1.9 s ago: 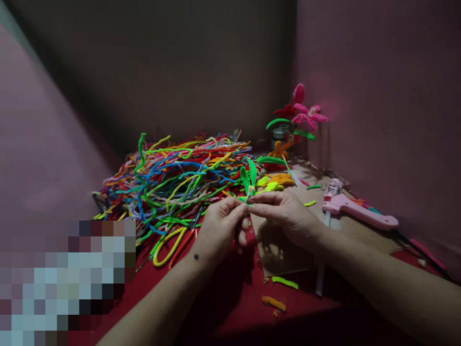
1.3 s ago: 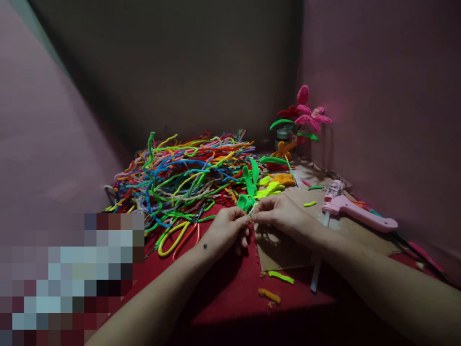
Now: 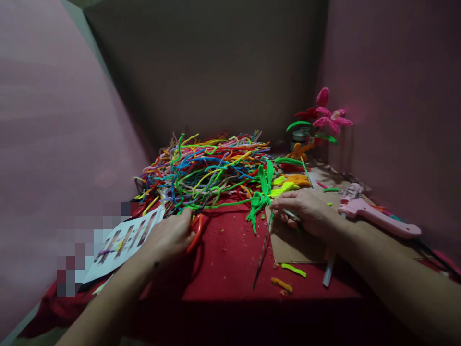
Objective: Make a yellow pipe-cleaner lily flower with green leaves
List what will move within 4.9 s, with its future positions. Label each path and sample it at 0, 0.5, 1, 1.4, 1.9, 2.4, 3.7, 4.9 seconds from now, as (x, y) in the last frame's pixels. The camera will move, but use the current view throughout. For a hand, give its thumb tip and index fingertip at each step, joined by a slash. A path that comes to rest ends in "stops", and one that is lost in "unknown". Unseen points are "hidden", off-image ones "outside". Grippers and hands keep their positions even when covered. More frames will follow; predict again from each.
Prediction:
thin green stem wire with stamens: (265, 242) (266, 243) (268, 209) (269, 205) (269, 205) (269, 214) (268, 220) (261, 204)
red and yellow handled scissors: (196, 231) (194, 249) (251, 253) (257, 242) (254, 236) (242, 234) (202, 223) (202, 223)
white perforated thread spool: (290, 214) (289, 214) (288, 214) (289, 213) (290, 213) (292, 212) (293, 217) (280, 215)
left hand: (194, 228)/(193, 225) (212, 251)/(216, 254) (267, 270)/(276, 281) (276, 252)/(278, 262) (274, 243)/(271, 251) (255, 244)/(256, 259) (269, 200)/(271, 205) (258, 212)/(262, 208)
right hand: (270, 205)/(276, 211) (272, 205)/(277, 210) (272, 203)/(274, 208) (273, 201)/(277, 208) (274, 202)/(278, 212) (277, 200)/(280, 206) (271, 209)/(268, 200) (276, 227)/(273, 218)

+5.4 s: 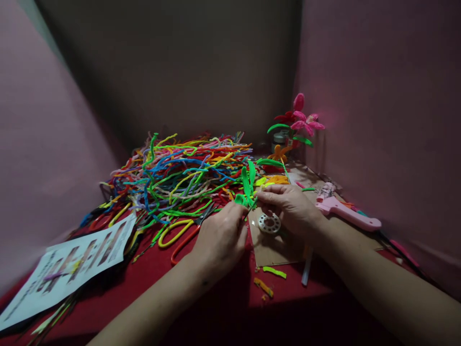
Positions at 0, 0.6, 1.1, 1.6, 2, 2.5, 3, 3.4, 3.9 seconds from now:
thin green stem wire with stamens: (251, 202) (256, 198) (249, 208) (239, 197) (233, 196) (227, 186) (228, 184) (234, 185) (241, 191)
yellow pipe-cleaner petal: hidden hidden hidden hidden hidden (263, 187) (264, 186) (249, 190) (252, 183)
left hand: (242, 222)/(250, 221) (258, 201)/(258, 210) (255, 198)/(258, 209) (244, 185)/(244, 189) (236, 191)/(238, 193) (227, 187)/(232, 189) (228, 188)/(233, 190) (235, 189)/(239, 195) (244, 201)/(247, 205)
right hand: (257, 194)/(260, 199) (261, 192)/(263, 196) (261, 193)/(262, 197) (277, 177)/(273, 174) (285, 168)/(283, 165) (277, 180)/(264, 176) (272, 179)/(268, 180) (266, 183)/(254, 184) (259, 189)/(250, 192)

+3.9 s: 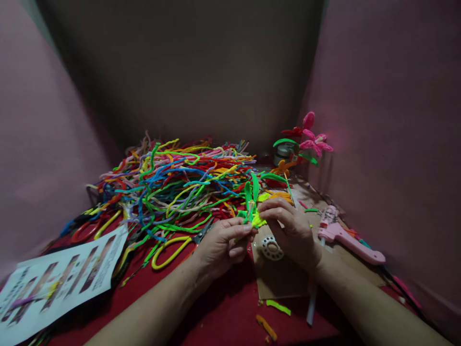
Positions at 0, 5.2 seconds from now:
thin green stem wire with stamens: (249, 216) (240, 221)

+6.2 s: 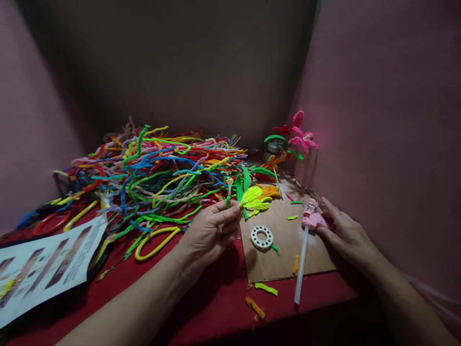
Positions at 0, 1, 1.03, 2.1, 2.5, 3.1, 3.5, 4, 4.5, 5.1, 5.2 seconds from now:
thin green stem wire with stamens: (229, 196) (225, 194) (222, 193) (231, 204) (243, 202) (246, 202) (244, 205) (234, 206) (223, 207) stops
pink hot glue gun: (314, 219) (329, 233) stops
yellow pipe-cleaner petal: (251, 196) (248, 192) (246, 190) (263, 192) (263, 197) (264, 200) (263, 202) (263, 209) (229, 182) stops
left hand: (242, 208)/(238, 210) (238, 204)/(235, 206) (235, 202)/(233, 204) (232, 196)/(238, 201) (244, 206)/(248, 213) (246, 210)/(257, 210) (250, 214)/(257, 206) (246, 216)/(253, 212) (229, 191)/(238, 199) stops
right hand: (319, 222)/(319, 197) (286, 193)/(284, 196) (281, 195)/(279, 198) (259, 195)/(261, 190) (260, 199)/(262, 195) (261, 202)/(261, 200) (259, 205)/(260, 202) (259, 213)/(259, 208) (275, 193)/(271, 188) (273, 203)/(270, 206) (273, 200)/(269, 202)

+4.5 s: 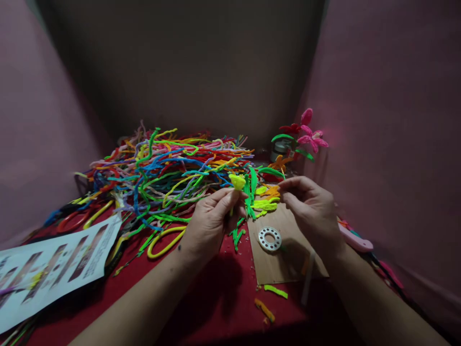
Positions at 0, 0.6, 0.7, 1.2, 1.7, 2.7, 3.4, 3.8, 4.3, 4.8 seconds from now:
thin green stem wire with stamens: (232, 207) (229, 206) (230, 209) (242, 220) (242, 224) hidden hidden hidden hidden hidden
pink hot glue gun: (350, 236) (350, 236) (350, 236) (350, 236) (350, 236) (375, 225) (359, 241) (354, 241) stops
yellow pipe-cleaner petal: (237, 182) (231, 179) (234, 181) (252, 195) (248, 197) (251, 209) (258, 229) (260, 231) stops
yellow pipe-cleaner petal: (264, 205) (264, 205) (269, 203) (270, 207) (275, 213) stops
left hand: (237, 191)/(246, 199) (235, 189)/(242, 199) (237, 190)/(243, 200) (250, 206)/(258, 214) (251, 208)/(258, 222) (253, 219)/(254, 228) (258, 229)/(263, 238) (258, 230)/(256, 244) stops
right hand: (284, 193)/(279, 188) (281, 204)/(278, 206) (282, 200)/(277, 203) (277, 197)/(275, 199) (309, 206)/(307, 201) (371, 242)/(352, 217) (372, 260)/(347, 240) (365, 263)/(341, 242) (365, 259)/(346, 247) (367, 261)/(346, 249)

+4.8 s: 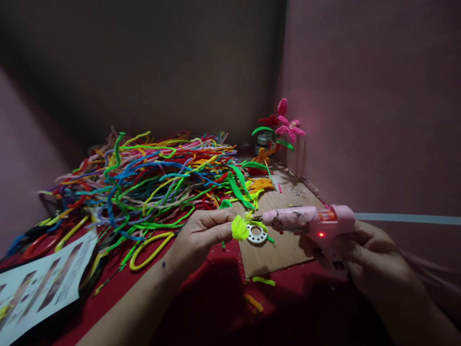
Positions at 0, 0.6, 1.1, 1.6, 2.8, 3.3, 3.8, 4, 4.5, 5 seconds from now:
thin green stem wire with stamens: hidden hidden hidden hidden (220, 242) (224, 256) (224, 259) (225, 260) (227, 262) (222, 266)
pink hot glue gun: (318, 224) (324, 224) (314, 206) (306, 201) hidden (319, 208) stops
yellow pipe-cleaner petal: (239, 229) (237, 226) (223, 211) (213, 203) (220, 188) (230, 201) (233, 202) (234, 201) (235, 202) (244, 214)
yellow pipe-cleaner petal: (246, 208) (246, 208) (246, 208) (246, 208) (280, 213) (259, 222) (261, 221) (261, 220) (263, 220) (274, 234)
left hand: (238, 227)/(233, 244) (237, 227)/(231, 243) (229, 220)/(228, 229) (222, 211)/(225, 223) (231, 211)/(240, 214) (241, 221)/(242, 225) (242, 223)/(243, 226) (243, 223)/(243, 228) (246, 230)/(243, 233) (249, 241)/(253, 244)
right hand: (335, 241)/(319, 232) (338, 238)/(321, 226) (319, 214)/(324, 187) (311, 206)/(306, 190) (284, 219)/(286, 213) (260, 223)/(259, 223) (262, 224)/(254, 221) (262, 224)/(255, 219) (264, 222)/(257, 221) (251, 237)/(258, 234)

